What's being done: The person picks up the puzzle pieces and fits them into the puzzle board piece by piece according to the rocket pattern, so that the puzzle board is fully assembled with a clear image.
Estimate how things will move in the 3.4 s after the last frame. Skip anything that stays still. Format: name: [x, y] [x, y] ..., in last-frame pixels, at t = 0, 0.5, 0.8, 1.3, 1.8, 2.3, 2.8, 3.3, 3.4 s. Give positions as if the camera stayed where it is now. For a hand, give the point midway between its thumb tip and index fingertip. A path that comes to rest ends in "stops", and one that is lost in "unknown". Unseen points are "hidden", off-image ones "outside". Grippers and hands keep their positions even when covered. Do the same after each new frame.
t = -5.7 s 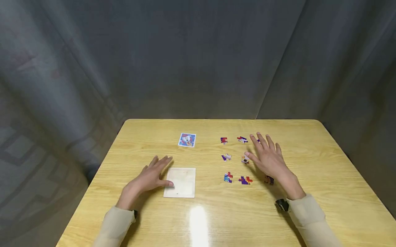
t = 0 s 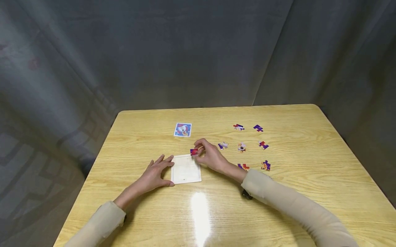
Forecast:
red and purple corner puzzle piece: [194, 152] [185, 156] [183, 158] [179, 160] stops
right hand: [197, 152] [186, 156] [184, 158] [179, 160] [176, 160] stops

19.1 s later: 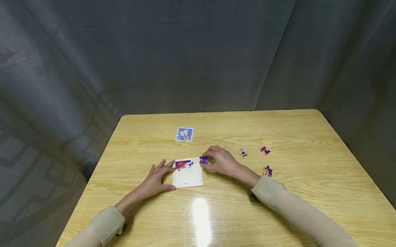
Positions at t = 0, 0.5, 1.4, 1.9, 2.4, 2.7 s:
purple corner puzzle piece: [204, 160] [198, 162] [194, 163] [194, 163] [194, 164] hidden
right hand: [204, 164] [199, 165] [195, 165] stops

